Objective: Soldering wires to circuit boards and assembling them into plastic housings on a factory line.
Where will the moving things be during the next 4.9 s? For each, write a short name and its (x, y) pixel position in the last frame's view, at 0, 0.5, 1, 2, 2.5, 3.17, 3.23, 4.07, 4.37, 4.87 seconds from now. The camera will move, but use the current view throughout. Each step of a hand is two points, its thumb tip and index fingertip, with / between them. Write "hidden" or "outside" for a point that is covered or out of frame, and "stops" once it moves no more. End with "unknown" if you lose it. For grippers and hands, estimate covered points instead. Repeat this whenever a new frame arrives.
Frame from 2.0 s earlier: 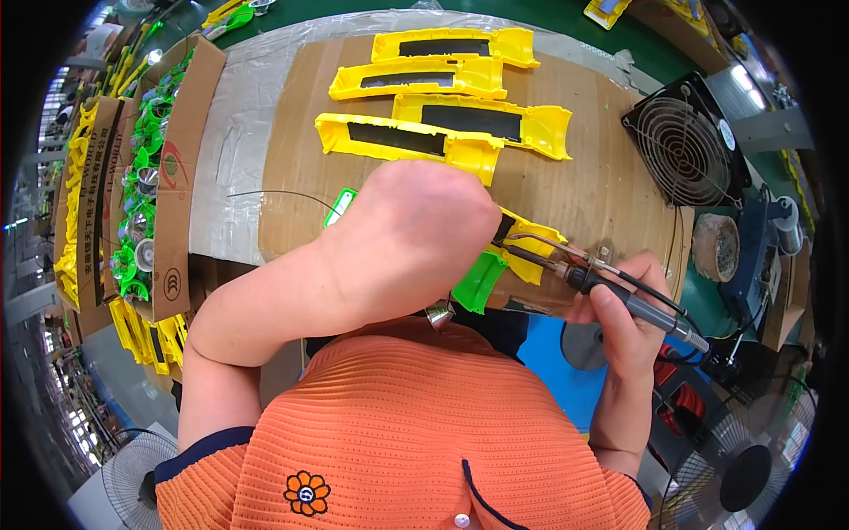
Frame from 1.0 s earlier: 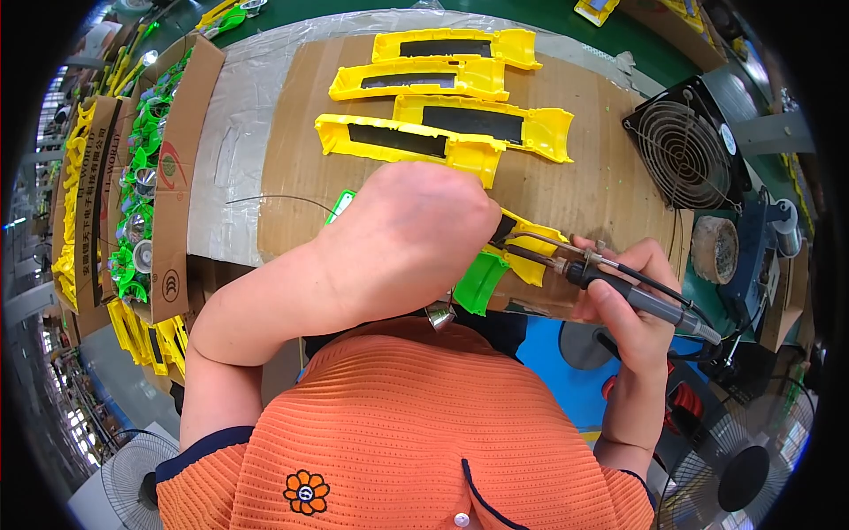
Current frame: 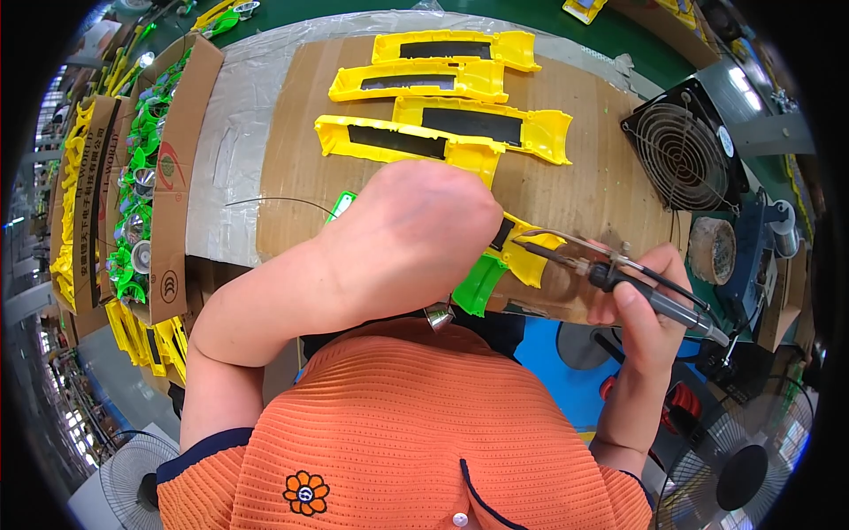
soldering iron with solder feed tube: (624, 284) (635, 285) (638, 280) (613, 255) (559, 203) (470, 199) (466, 195) (469, 174) (502, 196) (560, 212)
left hand: (475, 233)/(456, 232) (470, 237)/(455, 235) (466, 240)/(455, 237) (563, 291)/(562, 280) (555, 181)/(575, 193) (457, 181)/(488, 184) (455, 182)/(486, 186) (460, 184)/(496, 193) (506, 221)/(530, 232) (563, 247)/(580, 257)
right hand: (618, 282)/(634, 275) (648, 290)/(647, 289) (649, 290)/(651, 287) (645, 305)/(612, 209) (528, 386)/(555, 304) (690, 433)/(706, 432) (693, 432)/(708, 432) (693, 442)/(696, 448) (697, 439)/(680, 465) (699, 431)/(678, 461)

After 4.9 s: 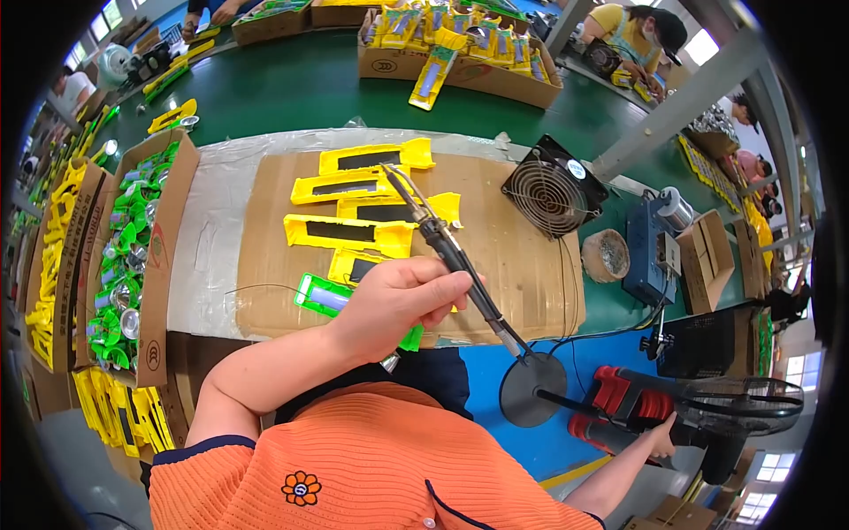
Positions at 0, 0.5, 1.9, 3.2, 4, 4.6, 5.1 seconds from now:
soldering iron with solder feed tube: (454, 258) (460, 229) (525, 275) (480, 320) (472, 320) (503, 293) (521, 273)
left hand: (459, 279)/(477, 286) (466, 251)/(477, 264) (374, 326)/(382, 299) (354, 307)/(355, 301) (353, 309)/(353, 299) (350, 311)/(348, 302) (349, 262)/(358, 241)
right hand: (674, 412)/(668, 446) (645, 430)/(643, 428) (533, 285)/(543, 269) (481, 318)/(487, 311) (467, 320)/(479, 313) (510, 293)/(512, 288) (531, 274)/(529, 272)

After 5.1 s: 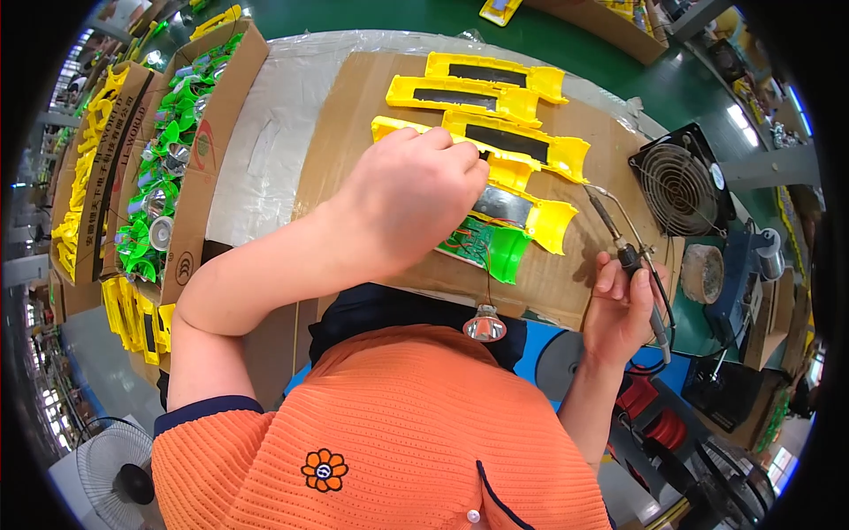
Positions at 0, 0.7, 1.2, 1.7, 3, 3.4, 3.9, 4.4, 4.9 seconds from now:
soldering iron with solder feed tube: (633, 265) (636, 257) (638, 276) (635, 275) (638, 277) (650, 267) (646, 253) (646, 263) (620, 243)
green flashlight housing with circuit board: (459, 238) (448, 263) outside outside (293, 4) stops
yellow housing with black panel: (504, 208) (477, 226) outside outside outside stops
green flashlight housing with circuit board: hidden hidden hidden hidden hidden hidden hidden (156, 126) (403, 218)
left hand: (447, 194)/(464, 171) (427, 255)/(437, 213) (350, 3)/outside outside (563, 21)/(558, 10) (469, 175)/(470, 161) (143, 149)/(150, 137) (134, 155)/(135, 130) (357, 218)/(376, 186)
right hand: (643, 271)/(640, 267) (640, 263)/(641, 267) (640, 277)/(642, 278) (640, 280)/(640, 278) (643, 282)/(643, 277) (659, 275)/(648, 283) (660, 270)/(644, 265) (654, 271)/(647, 278) (629, 254)/(629, 244)

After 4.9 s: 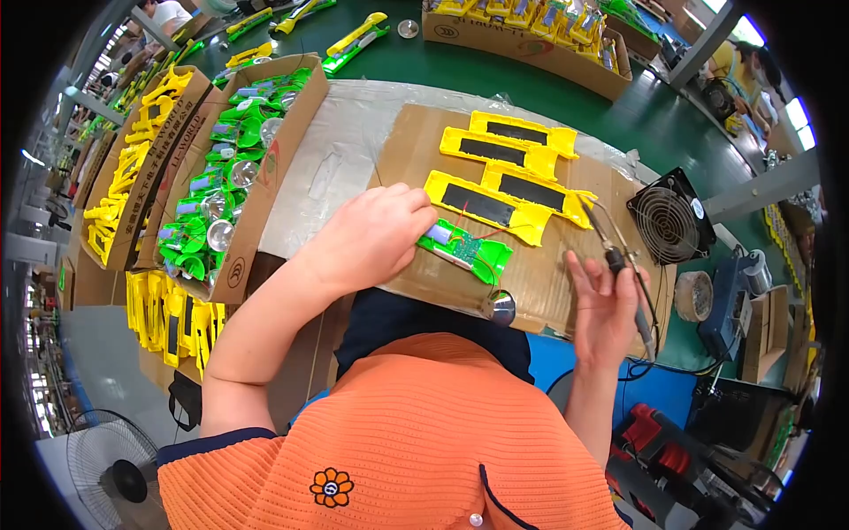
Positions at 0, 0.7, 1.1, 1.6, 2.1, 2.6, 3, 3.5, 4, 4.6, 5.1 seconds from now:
soldering iron with solder feed tube: (620, 266) (571, 299) (553, 290) (549, 286) (593, 287) (605, 284) (603, 276) (593, 278) (574, 277) stops
yellow housing with black panel: (484, 208) (484, 208) (484, 208) (484, 208) (484, 208) (484, 208) (489, 209) (523, 258) stops
left hand: (413, 242)/(432, 216) (453, 254)/(459, 246) (452, 253)/(454, 246) (452, 256)/(454, 246) (449, 257)/(452, 249) (480, 255)/(481, 234) (496, 220)/(500, 209) (479, 221)/(481, 218) (484, 230)/(484, 228) stops
right hand: (627, 274)/(627, 267) (576, 301)/(581, 293) (553, 290)/(561, 286) (546, 285)/(557, 282) (603, 286)/(602, 283) (618, 286)/(613, 279) (612, 279)/(612, 272) (596, 276)/(597, 273) (575, 277)/(581, 271) stops

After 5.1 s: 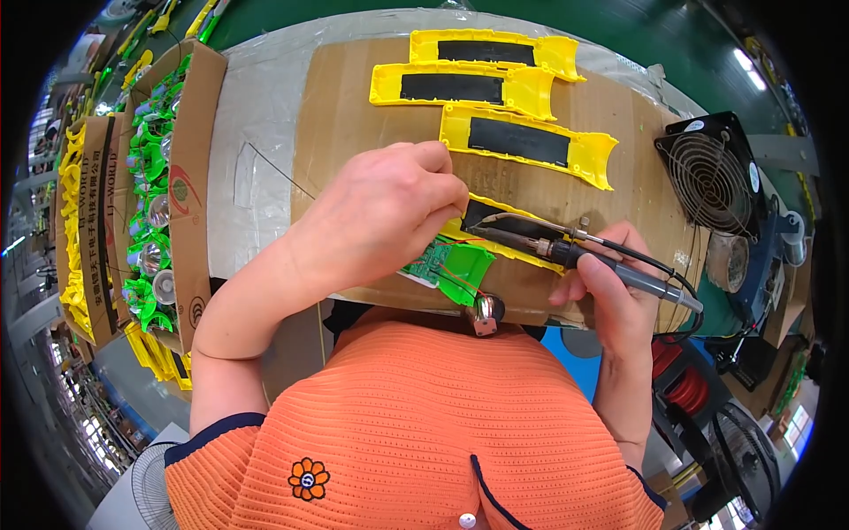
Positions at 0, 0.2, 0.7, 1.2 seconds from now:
soldering iron with solder feed tube: (586, 261) (602, 265) (622, 279) (621, 278)
left hand: (450, 209)/(453, 202) (451, 208)/(455, 202) (443, 210)/(440, 211) (453, 250)/(466, 234)
right hand: (582, 259)/(590, 253) (601, 265)/(609, 256) (631, 281)/(632, 271) (630, 284)/(627, 273)

